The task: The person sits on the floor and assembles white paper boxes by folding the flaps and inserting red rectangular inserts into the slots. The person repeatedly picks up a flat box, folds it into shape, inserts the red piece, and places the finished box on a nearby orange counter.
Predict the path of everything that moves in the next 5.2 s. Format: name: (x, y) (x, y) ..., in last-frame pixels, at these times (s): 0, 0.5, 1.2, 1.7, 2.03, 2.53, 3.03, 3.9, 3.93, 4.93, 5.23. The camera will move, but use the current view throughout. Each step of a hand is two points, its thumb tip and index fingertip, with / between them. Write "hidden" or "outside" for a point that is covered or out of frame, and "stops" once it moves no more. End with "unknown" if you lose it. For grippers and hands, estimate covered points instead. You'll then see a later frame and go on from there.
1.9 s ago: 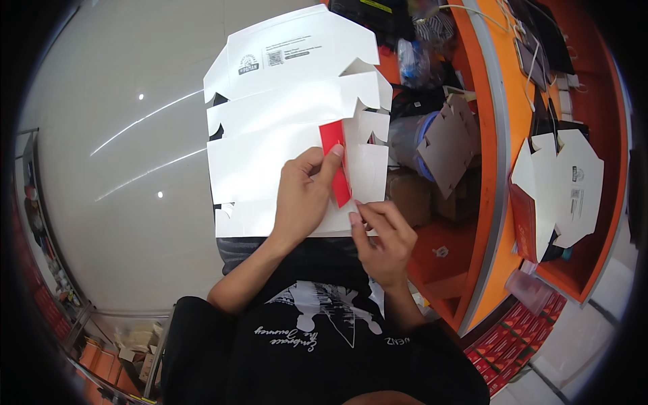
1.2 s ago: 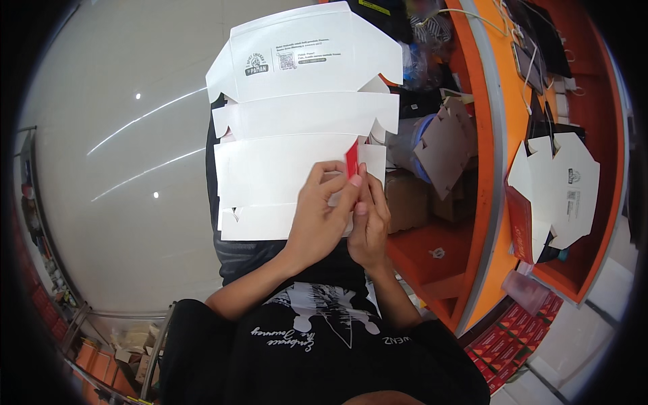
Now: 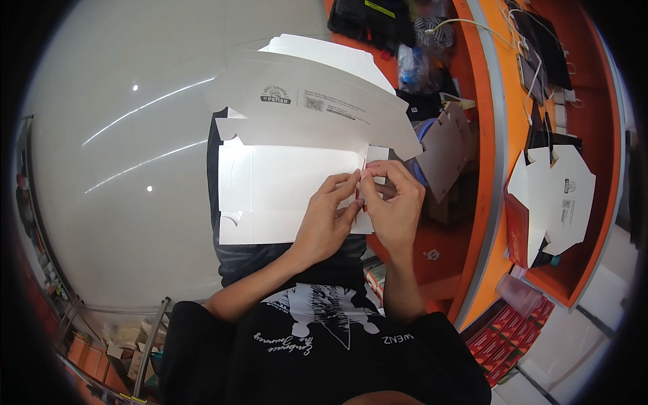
white and red paper box: (302, 150) (296, 160) (555, 163) (527, 184) (533, 192) (548, 202) stops
white and red paper box: (329, 53) (329, 53) (329, 53) (329, 53) (329, 53) (329, 53) (319, 140) (309, 124) (309, 124) (320, 140) (322, 144)
left hand: (359, 201)/(362, 171) (353, 205)/(354, 177) (377, 276)/(385, 256) (377, 265)/(384, 247) (377, 262)/(383, 245) (324, 197)/(330, 188) (363, 187)/(362, 174) (366, 163)/(364, 172) (367, 165)/(365, 172) (377, 215)/(375, 185) (375, 204)/(375, 181)
right hand: (366, 172)/(367, 170) (349, 185)/(354, 184) (559, 220)/(564, 220) (523, 231)/(534, 234) (522, 234)/(538, 230) (402, 196)/(427, 174) (374, 196)/(382, 172) (368, 207)/(374, 189) (368, 206)/(375, 188) (416, 153)/(397, 142) (396, 166)/(395, 162)

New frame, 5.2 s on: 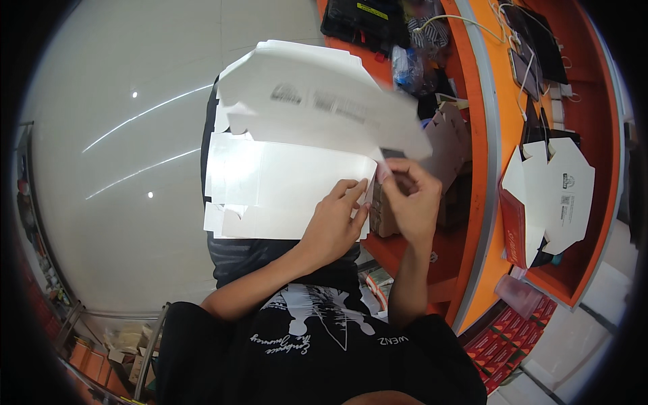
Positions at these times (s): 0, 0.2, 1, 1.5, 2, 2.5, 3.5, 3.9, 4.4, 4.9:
white and red paper box: (309, 147) (308, 147) (308, 149) (302, 163) (559, 153) (531, 184) (544, 199) stops
white and red paper box: (299, 51) (299, 51) (299, 51) (299, 51) (299, 51) (299, 51) (299, 51) (293, 144) (272, 128) (290, 133)
left hand: (366, 206)/(366, 183) (364, 204)/(363, 181) (361, 204)/(365, 175) (358, 210)/(363, 180) (368, 277)/(383, 244) (359, 263)/(375, 226) (329, 206)/(329, 182) (348, 186)/(344, 167) (321, 155)/(326, 158) (331, 170)/(337, 171)
right hand: (386, 167)/(385, 163) (374, 168)/(375, 163) (372, 172)/(372, 169) (358, 181)/(362, 182) (580, 206)/(576, 206) (522, 227)/(541, 229) (358, 195)/(377, 173) (346, 214)/(355, 187) (348, 222)/(355, 210) (334, 212)/(337, 199)

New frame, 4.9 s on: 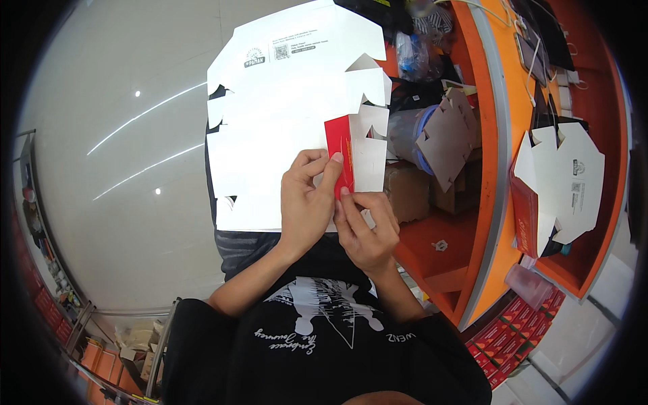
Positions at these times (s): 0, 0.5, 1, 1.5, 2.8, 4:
white and red paper box: (294, 122) (296, 122) (298, 126) (299, 133) (298, 138) (287, 145)
left hand: (338, 159)/(344, 159) (341, 167)/(348, 175) (356, 189)/(357, 168) (356, 198)/(357, 173) (358, 183)/(357, 162) (354, 178)/(354, 163)
right hand: (342, 202)/(344, 188) (339, 194)/(347, 180) (368, 178)/(355, 155) (386, 123)/(390, 126) (366, 142)/(366, 136) (345, 160)/(348, 162)

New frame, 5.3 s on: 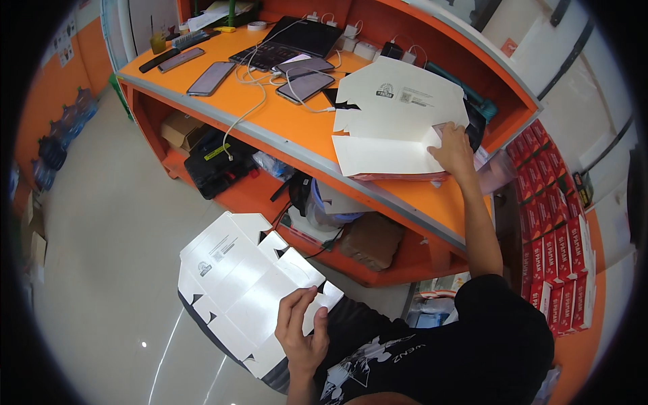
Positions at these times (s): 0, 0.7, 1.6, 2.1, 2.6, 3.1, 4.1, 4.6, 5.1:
white and red paper box: (251, 289) (251, 289) (232, 288) (222, 288) (238, 286) (235, 287) (244, 293) (244, 298) (250, 312)
left hand: (323, 305)/(313, 289) (276, 311)/(270, 300) (275, 291)/(279, 282) (253, 281)/(269, 281) (284, 277)/(295, 281) (284, 279)/(299, 285) (300, 288)/(291, 277) (298, 285)/(291, 273) (296, 291)/(289, 279)
right hand: (436, 144)/(448, 130) (446, 162)/(451, 149) (304, 319)/(279, 299) (316, 303)/(310, 286) (303, 291)/(295, 284) (299, 290)/(292, 280) (276, 251)/(276, 249) (272, 264)/(279, 262) (281, 280)/(284, 278)

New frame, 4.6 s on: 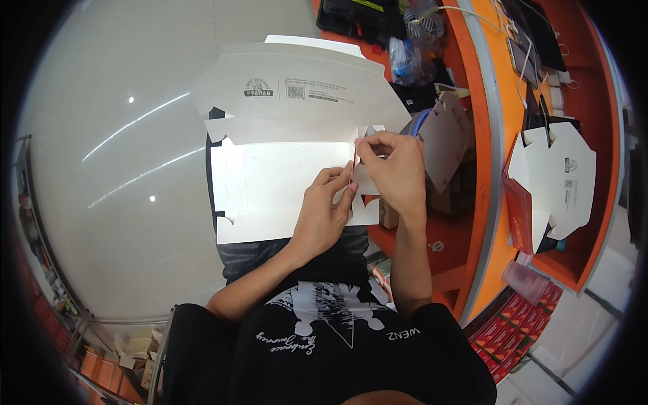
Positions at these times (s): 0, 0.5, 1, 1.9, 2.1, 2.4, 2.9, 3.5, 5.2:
white and red paper box: (296, 144) (285, 163) (415, 84) (534, 178) (542, 173) (546, 184) stops
white and red paper box: (314, 44) (314, 44) (314, 44) (314, 44) (314, 44) (314, 44) (303, 134) (295, 122) (286, 127)
left hand: (356, 184)/(357, 165) (344, 185)/(347, 168) (391, 313)/(416, 285) (360, 241)/(373, 217) (320, 212)/(328, 185) (265, 170)/(273, 157) (341, 181)/(343, 172) (338, 154)/(340, 149) (338, 172)/(346, 168)
right hand: (359, 143)/(362, 146) (349, 164)/(349, 164) (512, 132)/(529, 119) (524, 219)/(538, 214) (536, 221)/(549, 221) (415, 199)/(437, 172) (374, 171)/(388, 154) (344, 208)/(349, 176) (337, 192)/(341, 168)

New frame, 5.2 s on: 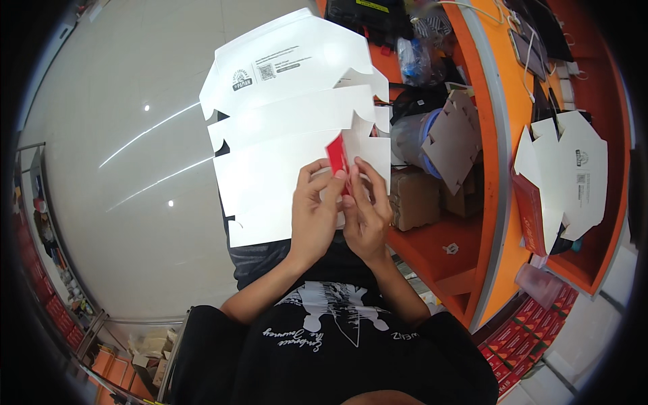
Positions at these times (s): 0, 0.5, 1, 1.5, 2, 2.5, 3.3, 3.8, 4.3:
white and red paper box: (289, 132) (302, 148) (298, 152) (292, 173) (428, 67) (549, 163) (542, 171) (560, 184) (560, 184)
left hand: (342, 175)/(351, 171) (359, 191)/(358, 171) (357, 182)/(362, 171) (351, 188)/(355, 172) (356, 268)/(355, 224) (341, 187)/(344, 171) (345, 186)/(347, 173) (330, 179)/(334, 166) (342, 179)/(344, 172)
right hand: (342, 194)/(345, 170) (373, 122)/(370, 122) (361, 143)/(362, 144) (353, 167)/(359, 164) (538, 94)/(541, 94) (546, 214)/(557, 218) (537, 217)/(548, 219) (391, 184)/(413, 165) (388, 177)/(394, 164)

